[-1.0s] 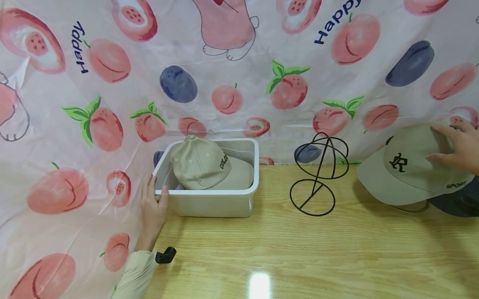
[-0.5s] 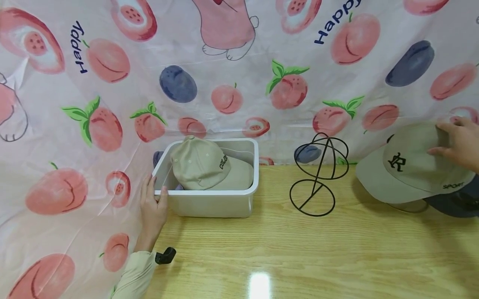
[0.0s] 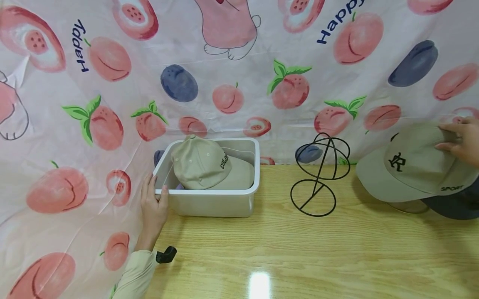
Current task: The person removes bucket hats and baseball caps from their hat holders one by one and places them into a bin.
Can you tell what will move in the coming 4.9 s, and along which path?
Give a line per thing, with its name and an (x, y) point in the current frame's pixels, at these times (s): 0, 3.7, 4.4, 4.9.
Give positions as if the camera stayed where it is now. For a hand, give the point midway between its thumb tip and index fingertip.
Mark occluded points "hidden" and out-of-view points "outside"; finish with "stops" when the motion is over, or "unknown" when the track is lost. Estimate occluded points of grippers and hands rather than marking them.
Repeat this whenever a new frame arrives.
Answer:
beige baseball cap with black logo and SPORT lettering: hidden hidden (380, 96) (339, 97)

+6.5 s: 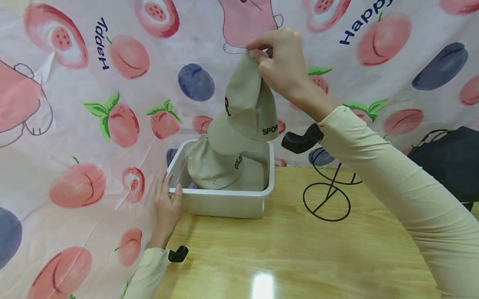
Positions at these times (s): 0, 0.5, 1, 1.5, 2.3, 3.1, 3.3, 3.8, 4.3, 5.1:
beige baseball cap with black logo and SPORT lettering: (245, 108) (225, 113) (214, 129) (215, 152) (220, 163) stops
right hand: (251, 48) (218, 56) (210, 79) (229, 111) (253, 144) (266, 138) (274, 136) (297, 131) (318, 129) (358, 131)

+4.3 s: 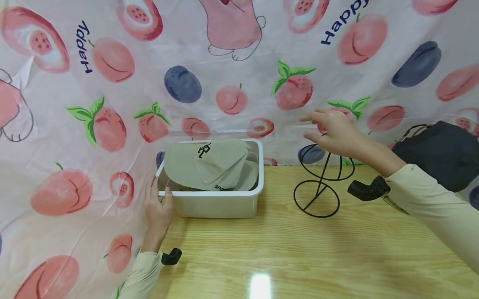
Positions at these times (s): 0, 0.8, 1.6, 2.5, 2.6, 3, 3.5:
dark navy baseball cap: (438, 155) (438, 155) (438, 155) (438, 155) (438, 155) (438, 155) (438, 166)
right hand: (302, 128) (341, 128) (380, 131) (421, 131) (424, 131) (444, 132) (453, 143)

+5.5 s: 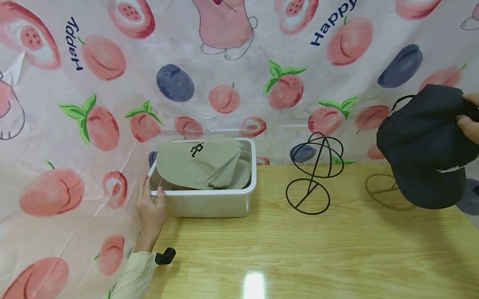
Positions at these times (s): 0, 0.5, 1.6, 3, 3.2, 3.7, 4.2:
dark navy baseball cap: (427, 145) (420, 121) (344, 108) (240, 112) (230, 118) (213, 150) (219, 160)
right hand: (464, 98) (451, 72) (363, 63) (243, 70) (233, 78) (198, 111) (216, 151)

